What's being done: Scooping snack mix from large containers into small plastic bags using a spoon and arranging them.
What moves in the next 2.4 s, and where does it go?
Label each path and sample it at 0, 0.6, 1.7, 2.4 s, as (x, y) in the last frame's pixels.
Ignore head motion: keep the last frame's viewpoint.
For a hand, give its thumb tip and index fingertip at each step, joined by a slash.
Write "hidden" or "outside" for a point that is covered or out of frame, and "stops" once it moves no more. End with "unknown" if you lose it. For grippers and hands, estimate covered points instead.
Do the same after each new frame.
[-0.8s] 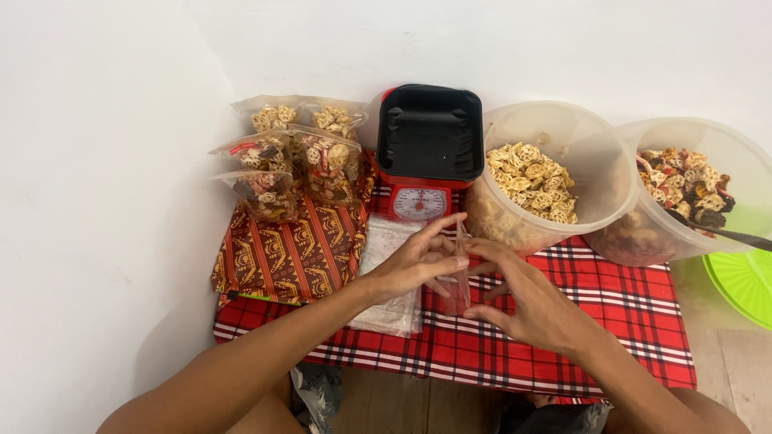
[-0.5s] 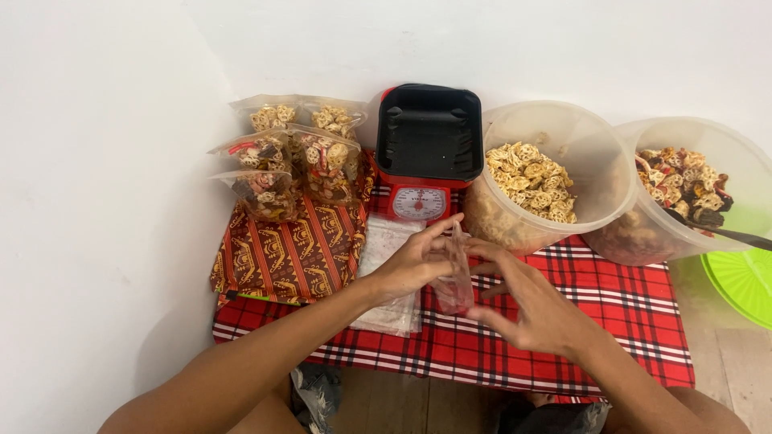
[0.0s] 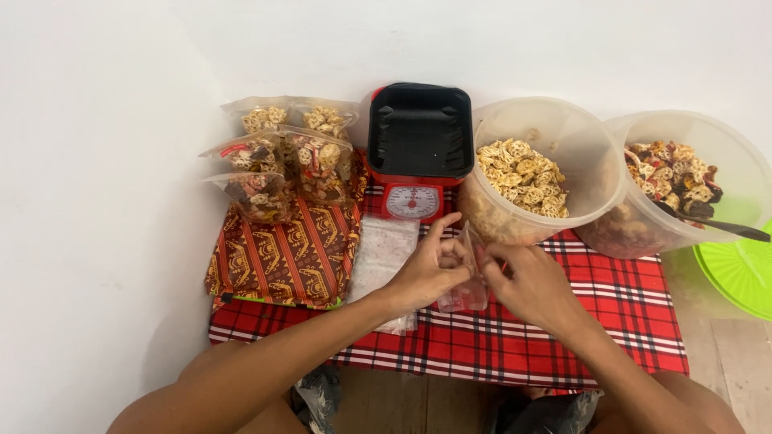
empty clear plastic pouch: (464, 272) (469, 263) (501, 273) (566, 278)
left hand: (467, 274)/(459, 218) (476, 281)/(468, 300) (514, 307)/(517, 203) (571, 301)/(613, 203)
right hand: (487, 266)/(487, 274) (499, 262)/(504, 273) (525, 264)/(527, 283) (586, 287)/(596, 288)

